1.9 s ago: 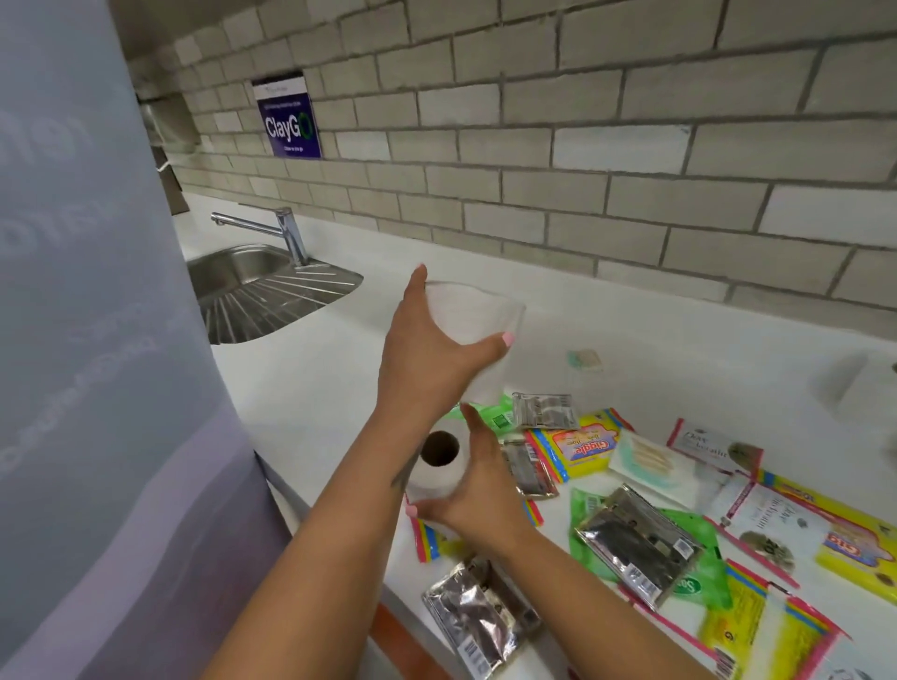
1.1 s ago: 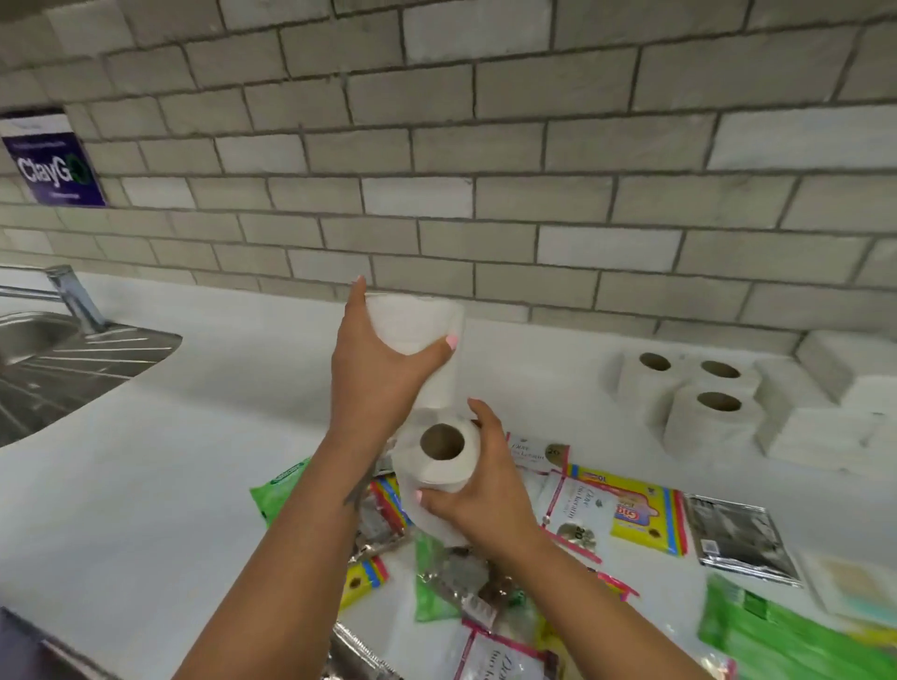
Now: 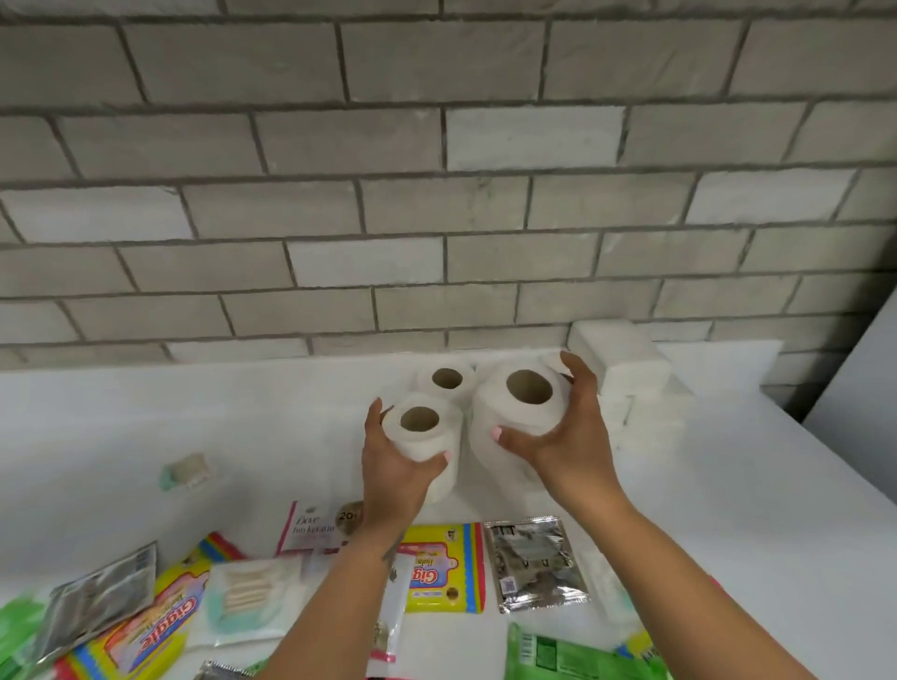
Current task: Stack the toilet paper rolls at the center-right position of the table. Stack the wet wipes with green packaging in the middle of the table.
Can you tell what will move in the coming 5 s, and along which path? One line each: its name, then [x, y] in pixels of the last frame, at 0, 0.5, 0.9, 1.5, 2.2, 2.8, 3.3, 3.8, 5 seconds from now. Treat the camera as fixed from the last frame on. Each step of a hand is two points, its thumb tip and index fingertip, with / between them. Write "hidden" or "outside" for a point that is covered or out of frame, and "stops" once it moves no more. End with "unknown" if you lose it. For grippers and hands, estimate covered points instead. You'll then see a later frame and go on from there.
white toilet paper roll: [423, 443] [440, 439] [447, 437] [447, 439] [441, 446] stops
white toilet paper roll: [519, 416] [510, 372] [483, 358] stops
green wet wipes pack: [577, 662] [577, 662] [577, 662] [577, 662] [577, 662] [577, 662] [577, 662] outside [530, 664]
left hand: [451, 455]/[382, 396] [472, 458]/[397, 401] [482, 454]/[404, 403] [482, 457]/[397, 405] [405, 497]/[357, 441] [354, 574]/[331, 508] [384, 588]/[363, 518] [405, 602]/[377, 532] [302, 642]/[300, 636]
right hand: [491, 432]/[554, 352] [485, 377]/[546, 310] [459, 362]/[516, 301] [461, 372]/[523, 306] [470, 470]/[493, 417] [431, 618]/[434, 550] outside/[517, 592] outside/[515, 617] [458, 631]/[462, 607]

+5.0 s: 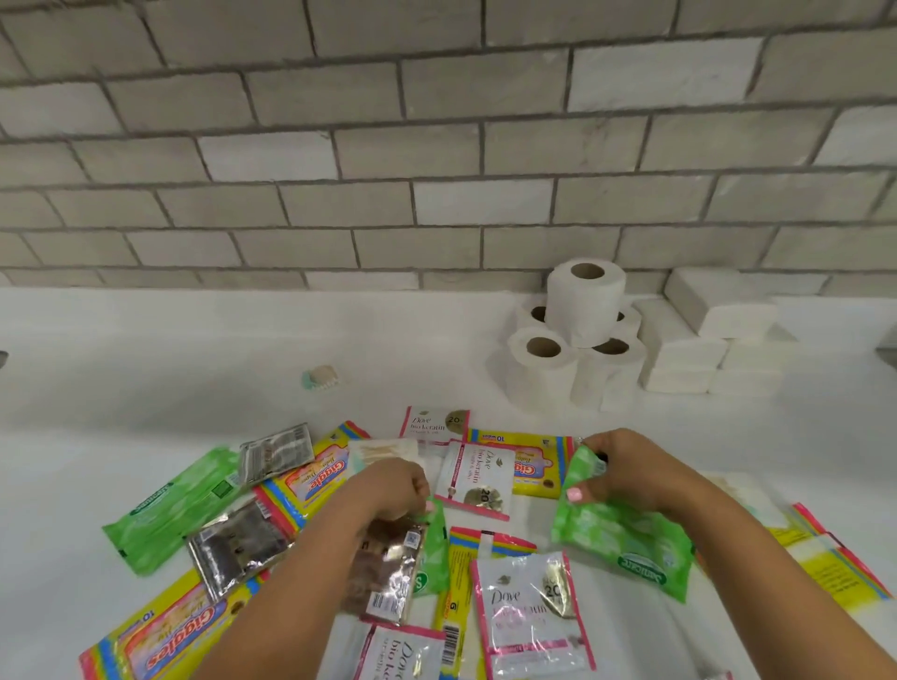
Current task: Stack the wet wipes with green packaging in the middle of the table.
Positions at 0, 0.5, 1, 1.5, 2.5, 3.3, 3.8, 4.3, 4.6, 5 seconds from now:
green wet wipes pack: [624, 530] [590, 488] [464, 426] [425, 430] [446, 478] [442, 485] [428, 398] [461, 354] stops
green wet wipes pack: [425, 544] [402, 467] [392, 389] [380, 361] [498, 376] [530, 358] [573, 309] [572, 311] [554, 317] [521, 317]
left hand: [427, 500]/[425, 497] [431, 415]/[428, 408] [371, 335]/[370, 335] [346, 325]/[342, 334] [436, 382]/[447, 373] [437, 473]/[484, 455] [424, 408]/[425, 384] [452, 370]/[454, 375] [463, 360]/[447, 375] [450, 335]/[424, 354]
right hand: [562, 499]/[567, 479] [548, 460]/[558, 443] [448, 438]/[473, 421] [423, 433]/[453, 435] [516, 409]/[525, 392] [542, 388]/[554, 373] [583, 348]/[602, 330] [585, 349]/[602, 329] [566, 355]/[581, 332] [538, 352]/[547, 327]

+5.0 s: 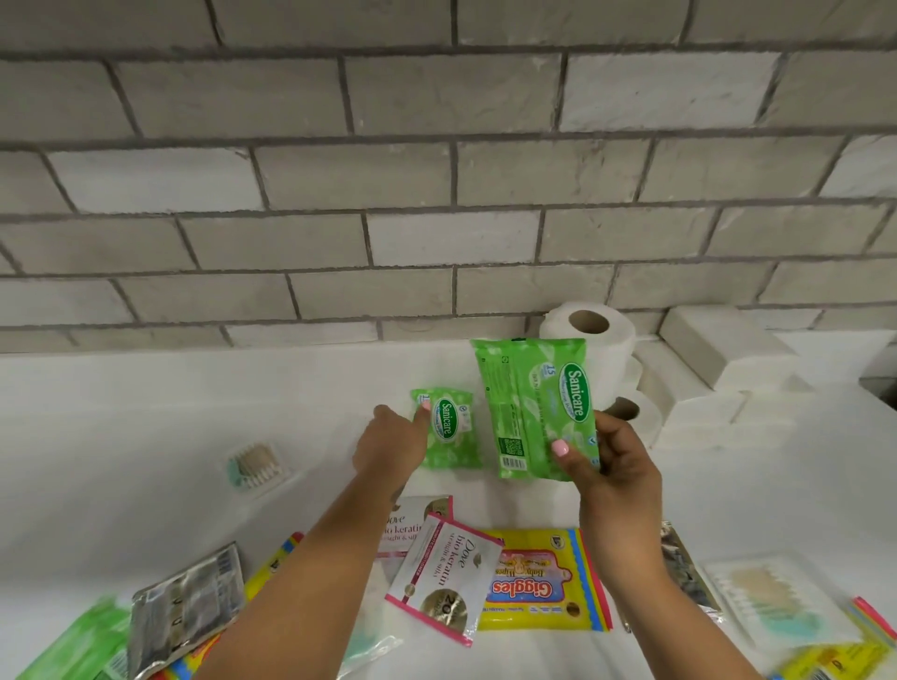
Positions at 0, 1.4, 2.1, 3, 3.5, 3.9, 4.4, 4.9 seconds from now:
green wet wipes pack: [538, 408] [446, 419] stops
green wet wipes pack: [81, 645] [81, 645] [81, 645] [81, 645] [81, 645] [81, 645] [56, 667] [67, 645]
left hand: [424, 402]/[391, 424] [449, 428]/[422, 434] [448, 419]/[400, 392] [493, 565]/[464, 508] outside/[433, 675] outside outside/[69, 654] [75, 672]/outside
right hand: [554, 442]/[565, 412] [466, 493]/[466, 458] [514, 512]/[516, 476] [657, 659]/[685, 633] outside outside outside/[317, 664] [291, 627]/[255, 608]

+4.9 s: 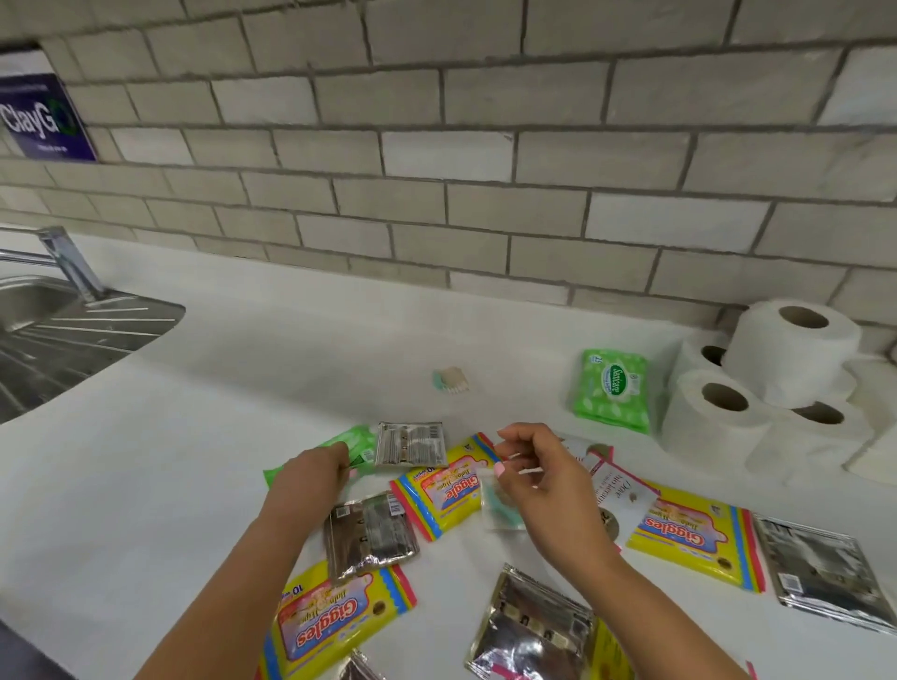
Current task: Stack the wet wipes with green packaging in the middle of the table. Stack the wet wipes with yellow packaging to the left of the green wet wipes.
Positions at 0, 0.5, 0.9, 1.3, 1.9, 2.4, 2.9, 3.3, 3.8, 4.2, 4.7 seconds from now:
green wet wipes pack: [329, 454] [340, 452] [433, 450] [517, 425] [609, 371] [611, 381] stops
yellow wet wipes pack: [690, 534] [690, 534] [690, 534] [690, 534] [690, 534] [690, 534] [690, 534] [690, 534] [690, 534] [682, 536] [730, 564]
left hand: [352, 459]/[341, 466] [334, 400]/[335, 423] [450, 398]/[435, 414] [534, 392]/[501, 405] [595, 351]/[593, 362] [599, 362]/[580, 355] [592, 353]/[567, 351] [588, 373]/[567, 353] [624, 461]/[620, 429] [634, 493]/[636, 459] [698, 511]/[676, 505]
right hand: [504, 466]/[495, 436] [447, 451]/[453, 422] [454, 436]/[461, 434] [555, 405]/[579, 377] [617, 404]/[604, 353] [614, 410]/[606, 364] [610, 412]/[607, 364] [641, 422]/[621, 397] [682, 560]/[686, 498] [699, 572]/[680, 526] [793, 618]/[763, 590]

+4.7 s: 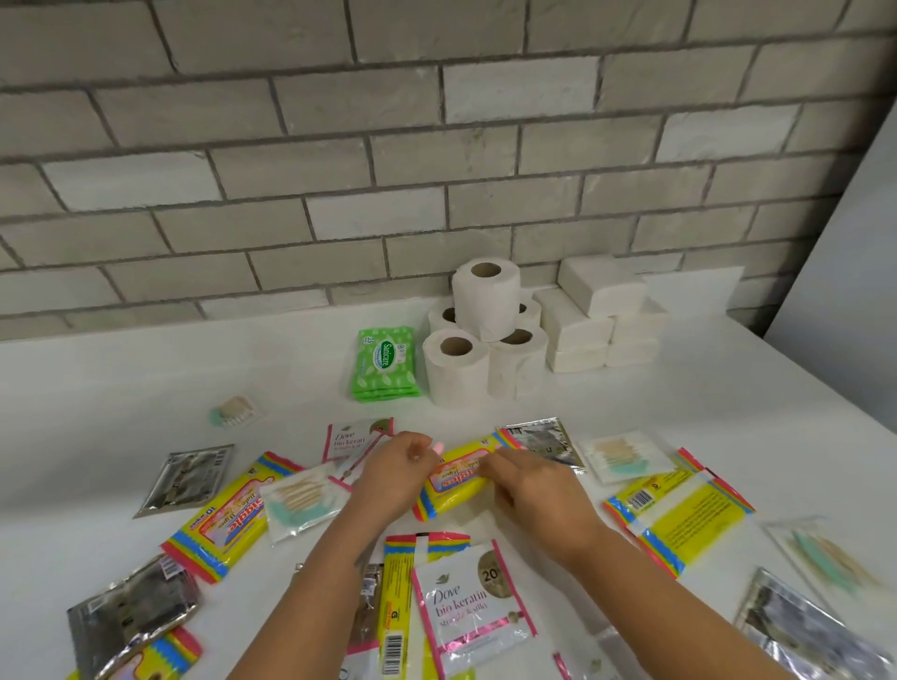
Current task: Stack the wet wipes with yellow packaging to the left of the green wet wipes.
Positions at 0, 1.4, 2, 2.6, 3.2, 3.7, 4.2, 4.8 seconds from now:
yellow wet wipes pack: [462, 474] [413, 427] [333, 416] [296, 399] [314, 387] [317, 379] [318, 378] [290, 364]
yellow wet wipes pack: [678, 510] [665, 502] [430, 499] [401, 533] [389, 519] [387, 519] [380, 513] [337, 433]
left hand: [439, 443]/[432, 445] [412, 411]/[412, 424] [331, 401]/[330, 417] [288, 413]/[295, 409] [327, 405]/[317, 379] [331, 396]/[321, 370] [336, 394]/[321, 368] [328, 412]/[338, 417]
right hand: [505, 492]/[486, 482] [608, 488]/[600, 443] [448, 427]/[426, 411] [421, 472]/[402, 451] [409, 456]/[385, 444] [408, 455]/[384, 444] [397, 455]/[376, 438] [350, 371]/[328, 355]

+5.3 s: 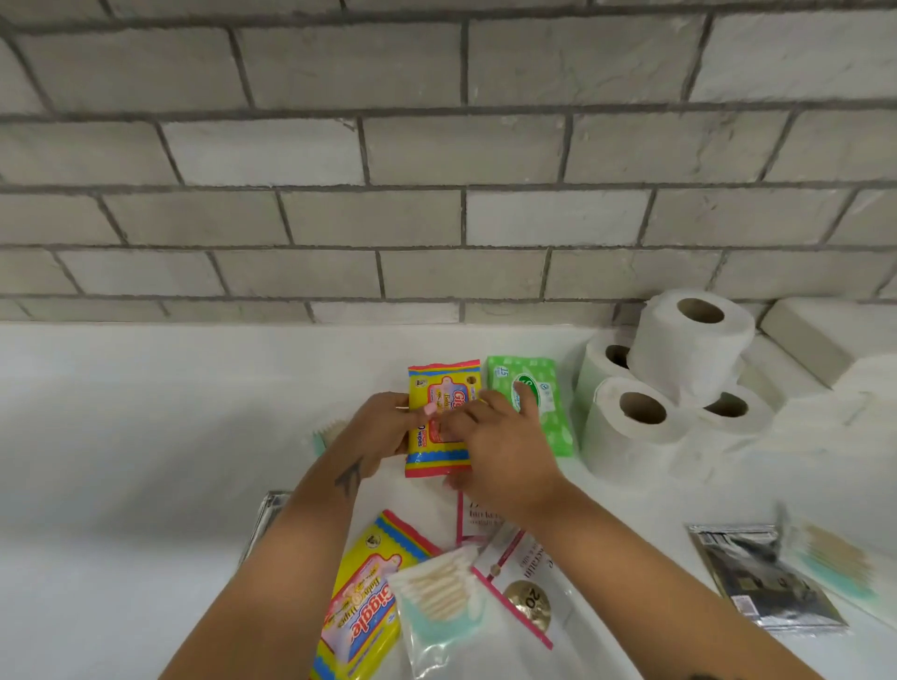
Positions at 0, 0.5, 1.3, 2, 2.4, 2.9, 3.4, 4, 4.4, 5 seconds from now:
yellow wet wipes pack: outside outside outside outside outside outside outside outside outside [481, 546]
left hand: [437, 406]/[435, 410] [444, 409]/[431, 414] [426, 406]/[411, 383] [485, 515]/[468, 475] outside/[574, 639] outside outside outside [534, 623]/[523, 588] [453, 519]/[446, 486]
right hand: [452, 504]/[450, 440] [466, 472]/[463, 443] [445, 451]/[434, 399] [576, 562]/[555, 518] outside/[638, 654] outside/[749, 652] outside/[759, 656] outside/[677, 679] [634, 676]/[613, 661] [495, 454]/[488, 407]

